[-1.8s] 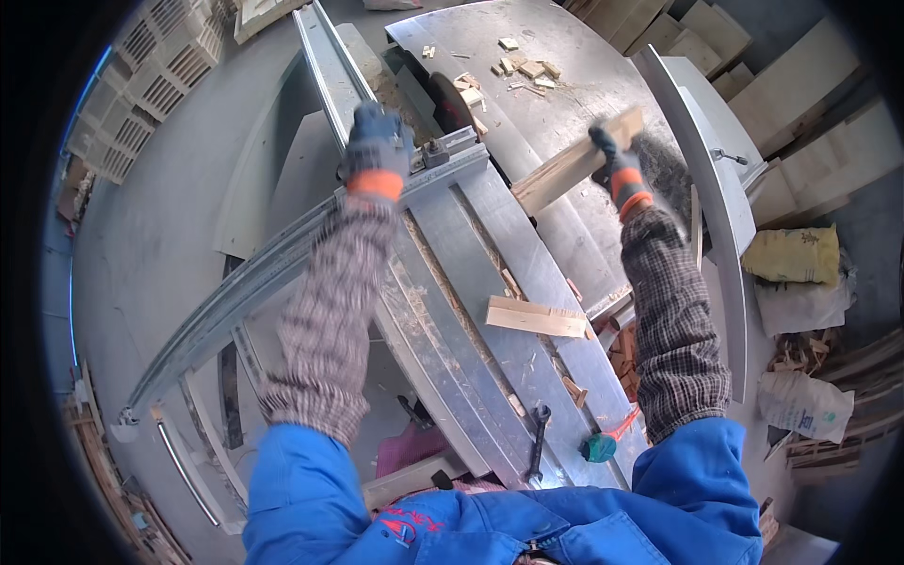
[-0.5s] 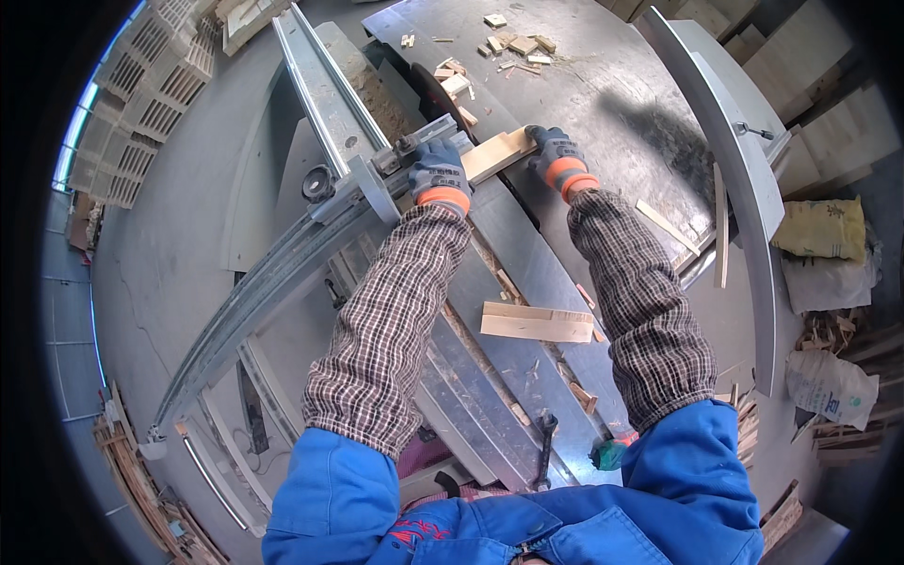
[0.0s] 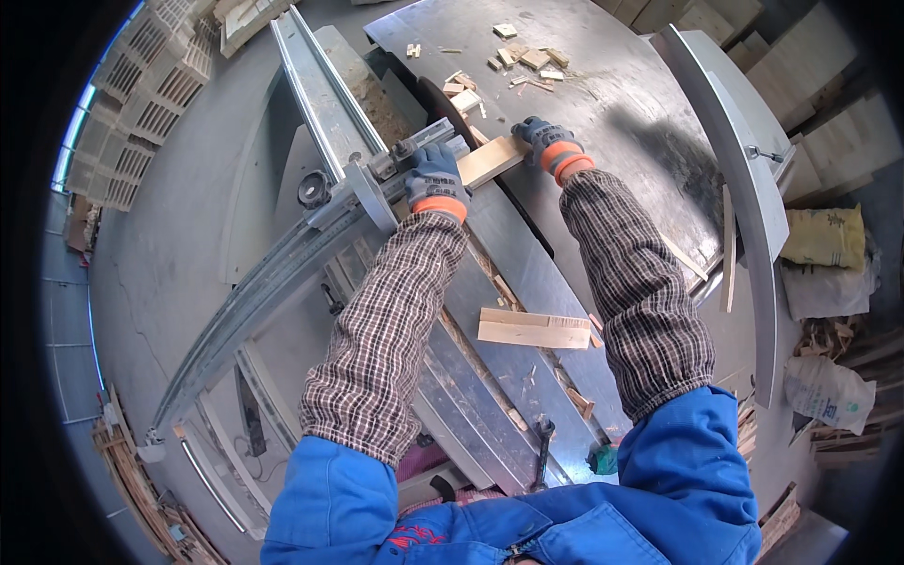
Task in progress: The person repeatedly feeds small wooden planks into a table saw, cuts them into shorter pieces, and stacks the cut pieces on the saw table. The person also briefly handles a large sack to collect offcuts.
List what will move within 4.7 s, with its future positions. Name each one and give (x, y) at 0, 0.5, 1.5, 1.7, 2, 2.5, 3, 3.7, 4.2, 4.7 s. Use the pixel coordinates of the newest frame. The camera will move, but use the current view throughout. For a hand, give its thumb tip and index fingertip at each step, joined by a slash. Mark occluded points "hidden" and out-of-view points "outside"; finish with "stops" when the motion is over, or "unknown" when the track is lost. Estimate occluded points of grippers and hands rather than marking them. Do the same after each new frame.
wooden plank with notched end: (480, 164) (479, 167) (454, 174) (459, 170) (455, 169) (455, 171) (530, 311) (553, 486) outside outside
short wooden plank: (534, 329) (534, 329) (534, 329) (534, 329) (534, 329) (528, 325) (583, 349) (568, 499) outside outside
small wooden offcut block: hidden hidden (643, 292) (693, 399) hidden hidden hidden hidden hidden hidden
metal sliding saw table with fence: (492, 299) (494, 299) (479, 321) (469, 317) (461, 311) (473, 320) (491, 328) stops
left hand: (465, 184)/(435, 151) (461, 187)/(439, 145) (446, 196)/(429, 146) (447, 193)/(431, 141) (431, 196)/(423, 157) (444, 188)/(442, 166) (540, 322)/(517, 297) (557, 464)/(552, 436) outside/(609, 559) outside
right hand: (534, 158)/(516, 132) (536, 160)/(518, 131) (645, 316)/(663, 290) (685, 413)/(703, 399) (676, 400)/(695, 389) (531, 347)/(533, 306) (578, 365)/(591, 331) (560, 542)/(591, 517) outside outside

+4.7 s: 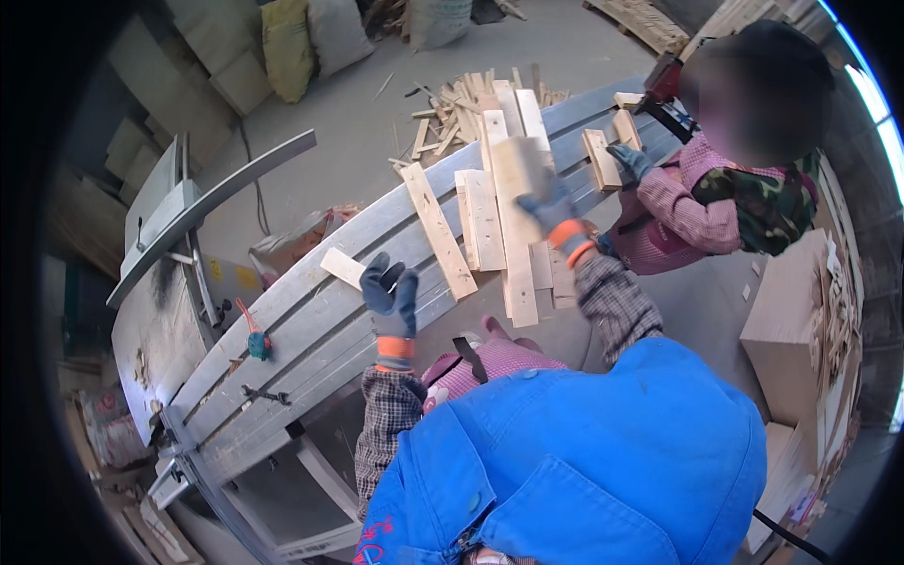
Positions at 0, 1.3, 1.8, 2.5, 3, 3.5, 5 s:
stack of pale wooden planks: (480, 220) (485, 217) (446, 217) (228, 386) (235, 409) (247, 406) (200, 412)
left hand: (404, 276)/(380, 259) (363, 379)/(362, 378) (334, 434)/(334, 433) (300, 502)/(301, 500) (318, 520)/(320, 520) (269, 468)/(271, 468) (198, 430)/(204, 419)
right hand: (512, 199)/(541, 169) (494, 224)/(470, 226) (468, 219)/(429, 205) (242, 392)/(223, 395) (244, 398)/(213, 397) (251, 380)/(227, 374) (192, 407)/(205, 412)

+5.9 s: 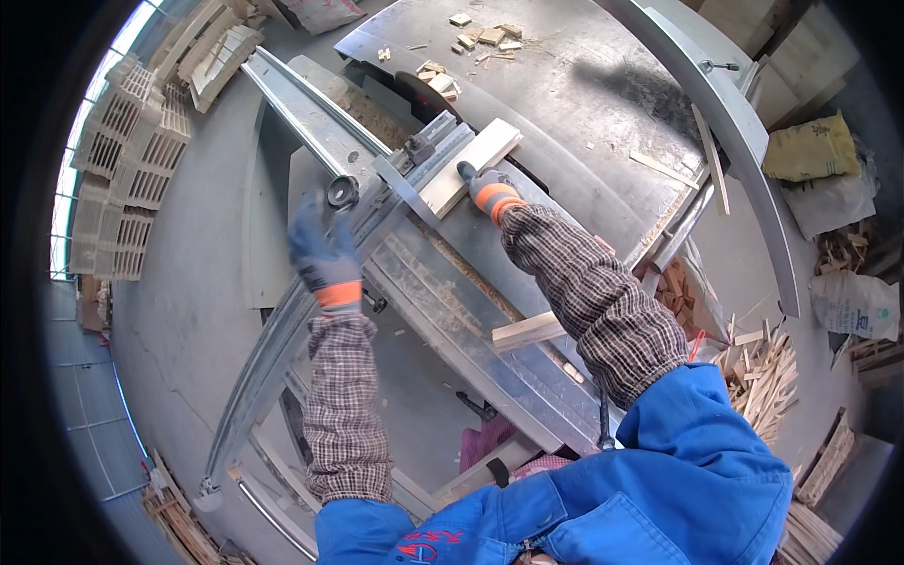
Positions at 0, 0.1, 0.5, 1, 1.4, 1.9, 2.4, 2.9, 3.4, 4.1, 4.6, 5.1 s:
stack of pale wooden planks: (469, 168) (477, 165) (475, 149) (471, 149) (469, 150) (469, 144) (462, 151) (463, 153) (466, 156) (482, 165) (493, 167) (615, 240)
metal sliding saw table with fence: (492, 297) (492, 297) (484, 303) (478, 305) (482, 303) (484, 295) (492, 281) (494, 286) (494, 285) (509, 290) (519, 284) (519, 284)
left hand: (344, 208)/(321, 189) (405, 190)/(381, 157) (449, 181)/(426, 155) (440, 169)/(419, 148) (440, 171)/(420, 149) (439, 164)/(419, 145) (452, 184)/(421, 142) (452, 184)/(419, 136) (450, 181)/(423, 144) (470, 192)/(441, 166) (488, 201)/(461, 175) (595, 259)/(576, 231)
right hand: (463, 163)/(488, 182) (466, 165)/(489, 183) (453, 166)/(471, 180) (452, 173)/(461, 186) (449, 179)/(455, 183) (444, 176)/(449, 178) (509, 185)/(516, 199) (557, 209)/(555, 221) (591, 220)/(587, 228) (594, 191)/(591, 195) (510, 207)/(506, 213) (583, 304)/(591, 260)

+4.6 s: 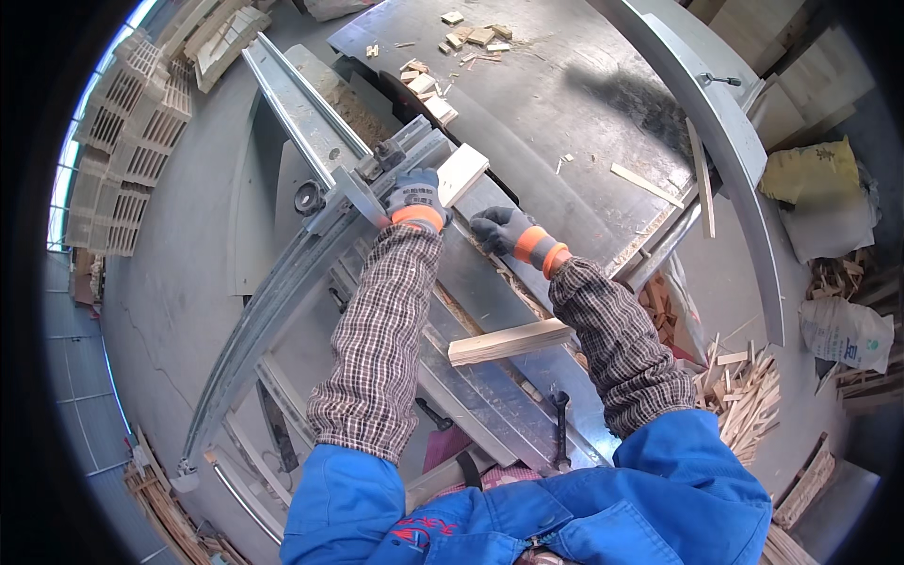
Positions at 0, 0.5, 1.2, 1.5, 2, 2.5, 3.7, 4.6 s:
stack of pale wooden planks: (455, 179) (561, 270) (729, 533) (726, 552) (727, 555) hidden hidden hidden
narrow wooden plank: (511, 342) (511, 342) (511, 342) (511, 342) (523, 333) (528, 336) (535, 255) (453, 157)
metal sliding saw table with fence: (473, 304) (473, 304) (473, 304) (473, 304) (473, 304) (473, 304) (473, 304) (477, 280)
left hand: (454, 213)/(428, 184) (551, 281)/(537, 249) (441, 288)/(436, 269) (420, 280)/(413, 269) (436, 327)/(415, 291) (460, 334)/(439, 312) (479, 292)/(461, 267) (445, 189)/(411, 143)
right hand: (473, 221)/(471, 226) (532, 328)/(547, 282) (715, 529)/(712, 523) (715, 553)/(713, 552) (707, 510)/(715, 508) (655, 501)/(676, 494) (599, 195)/(594, 196) (491, 139)/(492, 124)

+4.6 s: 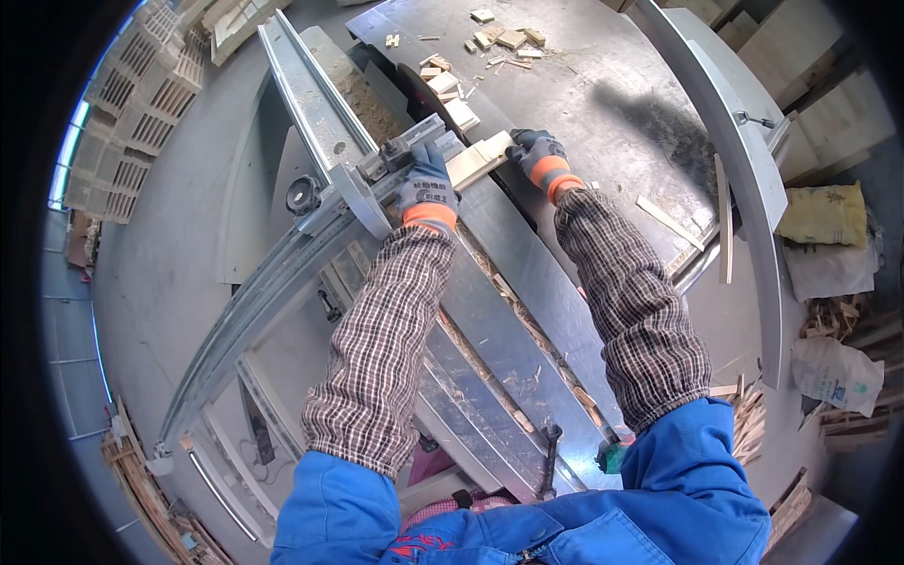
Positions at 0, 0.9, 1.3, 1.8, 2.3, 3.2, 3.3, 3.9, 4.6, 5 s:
narrow wooden plank: (468, 165) (466, 163) (460, 167) (453, 170) (466, 167) (464, 176) (465, 178) (652, 420) outside outside
small jagged wooden offcut: hidden hidden (509, 158) (601, 195) (691, 357) hidden hidden hidden hidden hidden
metal sliding saw table with fence: (477, 297) (477, 299) (480, 300) (478, 314) (486, 314) stops
left hand: (454, 197)/(423, 143) (450, 193)/(424, 142) (453, 193)/(424, 141) (448, 197)/(420, 143) (458, 184)/(449, 132) (458, 197)/(437, 151) (460, 198)/(437, 152) (657, 369)/(645, 338) (637, 452)/(631, 439) (600, 428)/(595, 414)
right hand: (508, 149)/(510, 133) (506, 148)/(509, 134) (518, 158)/(522, 150) (617, 197)/(612, 208) (698, 374)/(691, 371) (696, 439)/(694, 437) (698, 442)/(696, 440) (631, 481)/(656, 443) outside outside

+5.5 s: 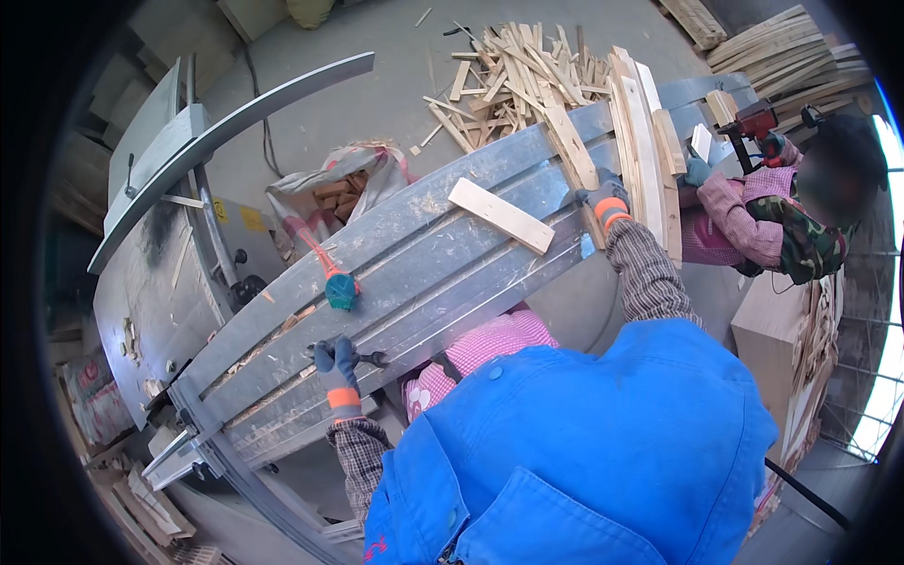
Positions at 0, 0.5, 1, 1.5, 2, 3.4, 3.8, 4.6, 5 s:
long wooden plank with knot: (578, 167) (466, 163) (251, 274) (203, 335) (187, 350) (186, 356) (186, 355) (194, 373) (193, 375)
left hand: (343, 338)/(338, 339) (347, 338)/(339, 337) (304, 319)/(261, 316) (221, 378)/(212, 364) (200, 379)/(185, 381) (204, 376)/(184, 393) stops
right hand: (576, 188)/(597, 166) (475, 172)/(463, 163) (258, 290)/(262, 281) (200, 255)/(162, 270) (187, 285)/(173, 294) (178, 313)/(166, 327) (177, 313)/(164, 324) (188, 319)/(176, 310) (184, 319)/(171, 314)

